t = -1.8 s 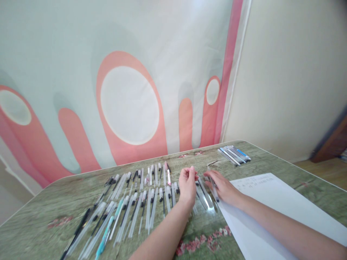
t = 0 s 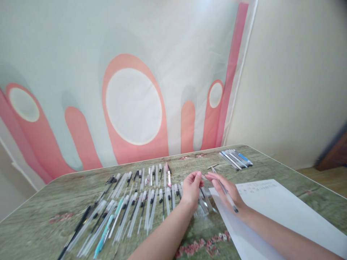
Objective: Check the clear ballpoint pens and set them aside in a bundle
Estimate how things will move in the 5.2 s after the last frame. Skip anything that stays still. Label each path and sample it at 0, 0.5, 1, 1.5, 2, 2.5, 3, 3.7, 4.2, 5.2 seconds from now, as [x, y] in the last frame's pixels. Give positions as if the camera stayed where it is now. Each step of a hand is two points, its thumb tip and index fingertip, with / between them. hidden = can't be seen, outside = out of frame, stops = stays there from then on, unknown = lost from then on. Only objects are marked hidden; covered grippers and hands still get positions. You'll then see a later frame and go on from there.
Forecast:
clear ballpoint pen with black end: [227, 195] [223, 199] [223, 199] [220, 196] [206, 182] [210, 184] [210, 186] [202, 178] [206, 166] [224, 159]
clear pen cap: hidden hidden [206, 179] [205, 176] [194, 170] [198, 173] [198, 173] [190, 168] [195, 158] [219, 154]
left hand: [201, 173]/[203, 175] [199, 172]/[199, 174] [202, 173]/[203, 175] [207, 177]/[201, 173] [203, 175]/[192, 167] [208, 179]/[194, 170] [208, 179]/[195, 171] [199, 171]/[187, 165] [202, 177]/[189, 162] [231, 217]/[223, 213]
right hand: [215, 184]/[209, 175] [214, 191]/[212, 189] [214, 191]/[211, 188] [212, 191]/[207, 187] [211, 190]/[205, 180] [213, 193]/[208, 183] [213, 193]/[208, 184] [210, 188]/[204, 180] [216, 174]/[213, 175] [231, 165]/[232, 166]

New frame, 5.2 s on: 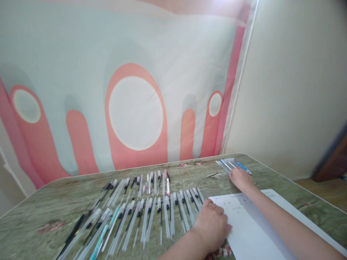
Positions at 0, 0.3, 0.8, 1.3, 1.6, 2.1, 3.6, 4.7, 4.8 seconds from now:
clear ballpoint pen barrel: [202, 196] [202, 196] [202, 196] [202, 196] [202, 196] [202, 196] [202, 190] [175, 169] [174, 169]
left hand: [233, 230]/[224, 225] [232, 229]/[224, 226] [232, 228]/[224, 226] [229, 223]/[225, 221] [203, 184]/[202, 188] [190, 178]/[194, 182] [190, 178]/[194, 182] [171, 165]/[171, 168] [170, 166]/[170, 169]
right hand: [231, 174]/[232, 176] [231, 174]/[233, 176] [232, 174]/[234, 175] [229, 174]/[229, 174] [223, 177]/[220, 177] [205, 199]/[207, 195] [210, 199]/[206, 192] [205, 199]/[200, 199] [205, 198]/[200, 198]

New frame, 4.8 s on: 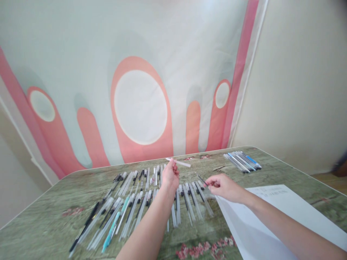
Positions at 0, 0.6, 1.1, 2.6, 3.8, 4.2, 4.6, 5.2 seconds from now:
clear ballpoint pen barrel: [178, 162] [181, 165] [194, 170] [193, 169] [193, 172] stops
small black pen end plug: hidden hidden hidden hidden [205, 189] [207, 177] [207, 173] [207, 173]
left hand: [174, 158]/[175, 162] [175, 161]/[176, 163] [188, 165]/[189, 168] [189, 169]/[191, 169] [190, 171]/[191, 172] stops
right hand: [210, 190]/[205, 190] [210, 180]/[205, 181] [210, 175]/[207, 173] [211, 178]/[206, 165] [207, 190]/[206, 190] [209, 180]/[209, 180] [210, 177]/[208, 175] [210, 177]/[208, 175]

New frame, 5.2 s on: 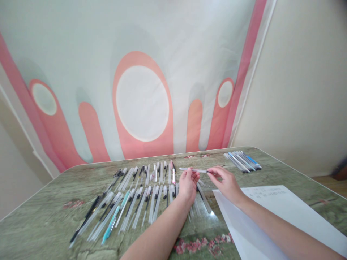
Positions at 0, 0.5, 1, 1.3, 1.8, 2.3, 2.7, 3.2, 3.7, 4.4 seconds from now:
right hand: [210, 175]/[208, 173] [210, 174]/[207, 172] [211, 176]/[209, 175] [211, 175]/[211, 179] [210, 174]/[209, 176] [211, 174]/[211, 182] [211, 174]/[210, 177] stops

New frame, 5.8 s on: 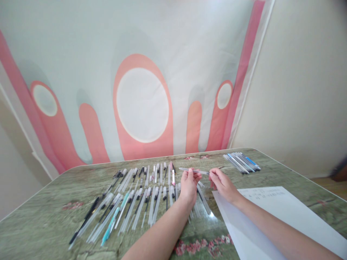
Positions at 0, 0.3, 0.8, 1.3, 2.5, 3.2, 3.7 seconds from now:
clear ballpoint pen barrel: [195, 171] [195, 171] [204, 173] [226, 173] [243, 182] stops
small black pen end plug: hidden hidden hidden [239, 177] [256, 178] stops
left hand: [191, 168]/[193, 171] [192, 169]/[194, 171] [199, 170]/[202, 172] [228, 193]/[232, 196] unknown
right hand: [211, 175]/[210, 178] [211, 174]/[211, 181] [210, 176]/[207, 169] [214, 172]/[210, 169] [230, 184]/[233, 189] stops

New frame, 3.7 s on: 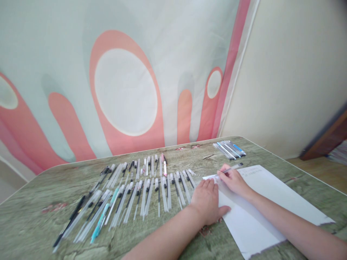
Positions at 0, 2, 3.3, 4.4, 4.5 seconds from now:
clear ballpoint pen barrel: [230, 170] [209, 179] [211, 170] [219, 176] [218, 176]
small black pen end plug: [242, 164] [213, 184] [226, 172] [237, 188] [236, 186]
left hand: [232, 208]/[218, 185] [202, 157]/[204, 165] [198, 174]/[200, 175] [191, 165]/[195, 172] [190, 165]/[195, 173]
right hand: [219, 173]/[221, 176] [200, 173]/[200, 172] [200, 172]/[199, 167] [206, 172]/[204, 169] [205, 173]/[204, 169]

